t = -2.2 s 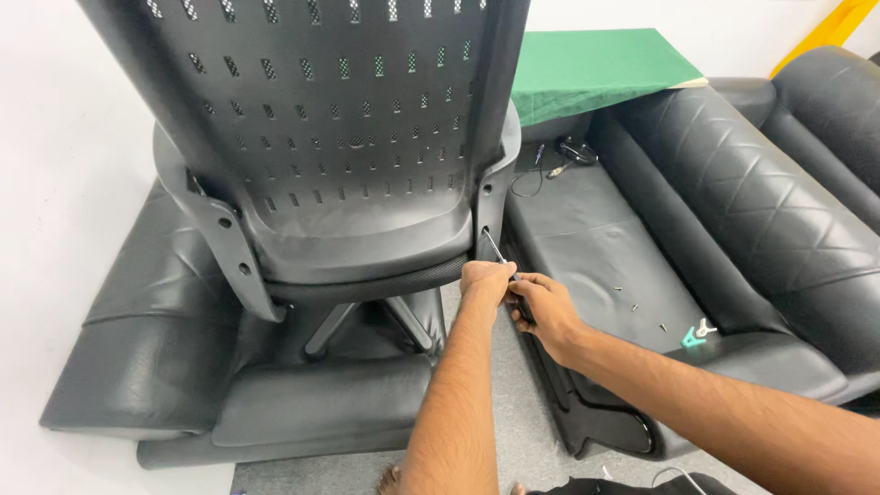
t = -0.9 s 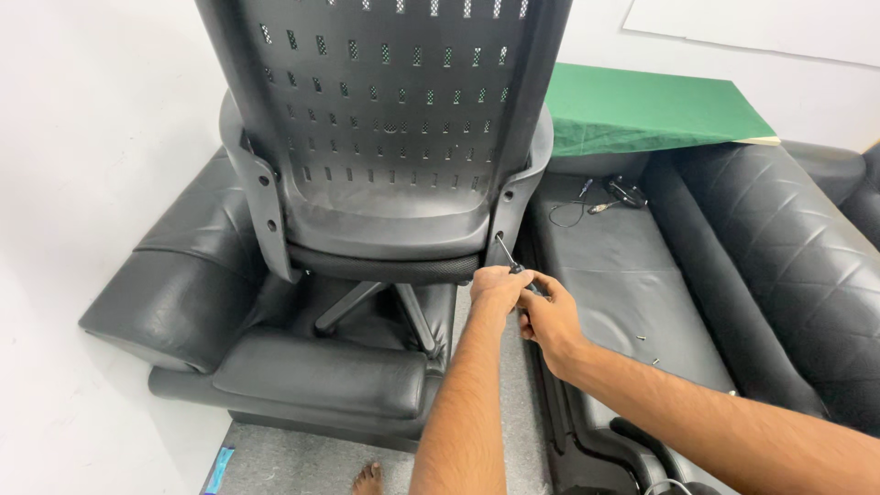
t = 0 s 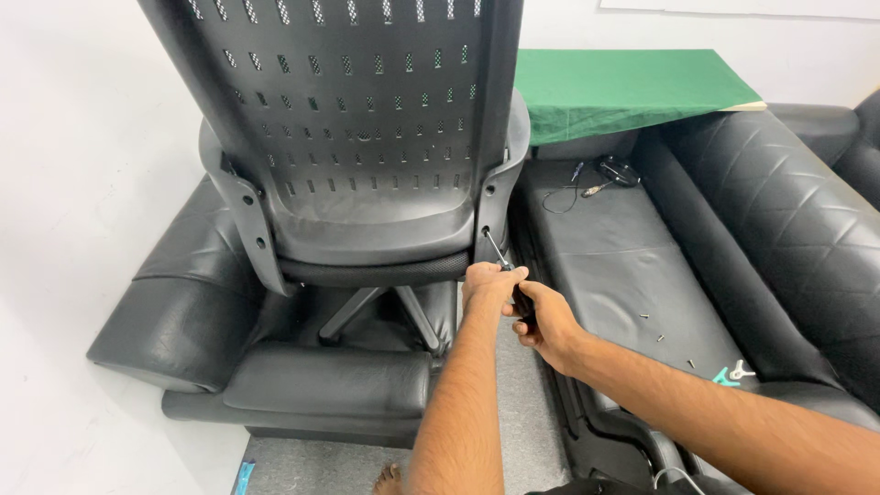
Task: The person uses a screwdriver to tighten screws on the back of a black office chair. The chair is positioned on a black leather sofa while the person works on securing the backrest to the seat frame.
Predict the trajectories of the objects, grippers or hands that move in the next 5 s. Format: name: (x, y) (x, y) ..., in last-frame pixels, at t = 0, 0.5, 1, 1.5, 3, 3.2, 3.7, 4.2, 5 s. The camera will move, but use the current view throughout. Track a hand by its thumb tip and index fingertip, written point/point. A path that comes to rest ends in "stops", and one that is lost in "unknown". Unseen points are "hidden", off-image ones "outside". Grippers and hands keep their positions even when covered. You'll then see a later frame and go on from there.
black-handled screwdriver: (510, 274) (508, 268) (507, 269) (509, 271) (520, 267) (520, 266) stops
left hand: (523, 271)/(509, 282) (514, 272)/(510, 273) (510, 272)/(510, 273) (512, 273)/(509, 271) (527, 271)/(526, 275) (525, 269)/(522, 271) (534, 260)/(524, 271) stops
right hand: (524, 284)/(511, 298) (506, 296)/(512, 277) (508, 296)/(508, 278) (514, 296)/(512, 278) (537, 285)/(533, 284) (541, 284)/(525, 290) (529, 290)/(537, 272) (541, 290)/(527, 298) (531, 294)/(541, 276)

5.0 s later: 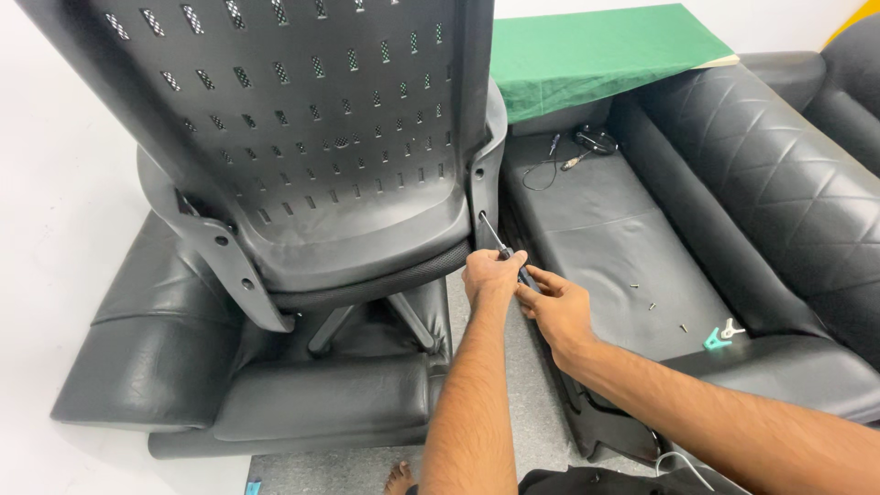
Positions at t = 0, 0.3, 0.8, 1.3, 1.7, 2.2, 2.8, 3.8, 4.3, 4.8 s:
black-handled screwdriver: (510, 257) (511, 253) (515, 249) (519, 245) (520, 243) (521, 249) (514, 248) (490, 273) (503, 274) (520, 267)
black office chair: (341, 183) (341, 183) (341, 183) (341, 183) (341, 183) (341, 183) (341, 183) (341, 183) (329, 198) (332, 189)
left hand: (520, 254)/(512, 266) (518, 250)/(514, 258) (519, 241)/(520, 257) (521, 237)/(519, 248) (519, 235)/(524, 244) (516, 239)/(523, 244) (506, 242)/(515, 242) (479, 262)/(489, 268) (455, 266)/(448, 255) (467, 257)/(442, 236)
right hand: (516, 287)/(525, 265) (528, 275)/(529, 265) (529, 269)/(531, 263) (533, 253)/(535, 250) (530, 267)/(537, 245) (526, 265)/(521, 268) (523, 269)/(523, 244) (499, 296)/(500, 268) (523, 290)/(516, 292) (544, 282)/(529, 271)

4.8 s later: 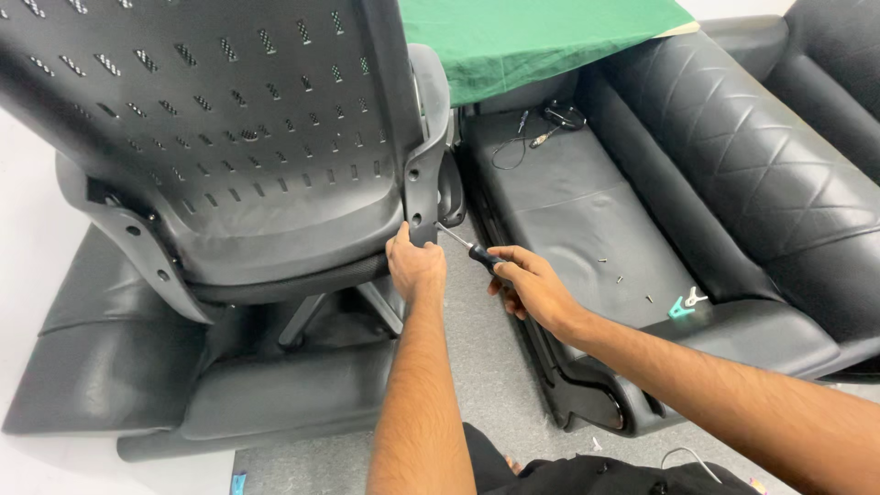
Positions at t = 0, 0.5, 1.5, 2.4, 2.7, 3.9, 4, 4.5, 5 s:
black-handled screwdriver: (478, 253) (490, 224) (513, 167) (496, 159) (499, 159) (506, 156) (504, 158) (500, 172) (503, 178)
black office chair: (268, 183) (289, 156) (307, 102) (326, 81) (327, 66) (331, 68) (330, 68) (320, 83) (314, 82)
left hand: (428, 242)/(403, 222) (446, 216)/(434, 198) (458, 149)/(439, 137) (445, 121)/(424, 129) (445, 118)/(425, 127) (450, 121)/(442, 126) (450, 121)/(442, 127) (446, 135)/(437, 141) (449, 140)/(440, 147)
right hand: (501, 268)/(488, 256) (514, 236)/(497, 228) (539, 182)/(521, 164) (508, 171)/(490, 158) (512, 167)/(495, 157) (520, 160)/(502, 157) (519, 161)/(501, 160) (518, 170)/(497, 179) (520, 175)/(501, 185)

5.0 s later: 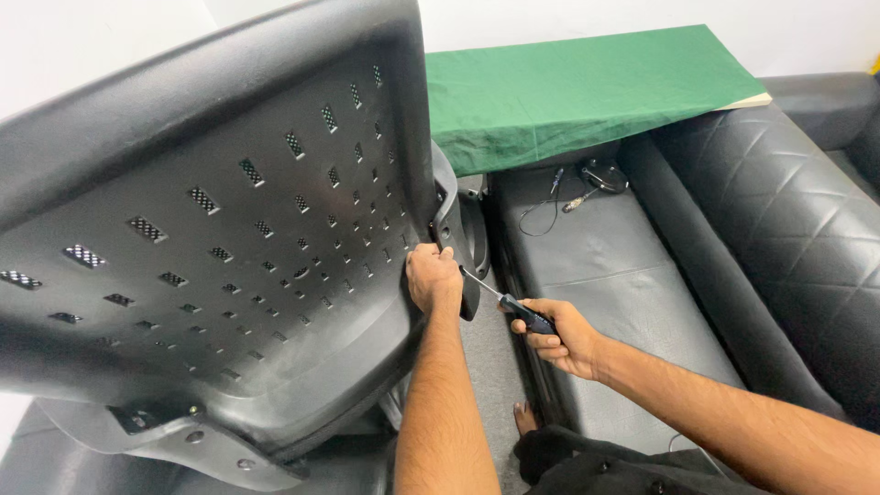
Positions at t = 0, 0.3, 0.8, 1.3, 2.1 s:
black-handled screwdriver: (507, 302) (504, 308) (499, 316) stops
right hand: (526, 301)/(505, 310) (524, 308)/(502, 317) (518, 317)/(497, 324) (516, 322)/(498, 329) (510, 320)/(497, 326)

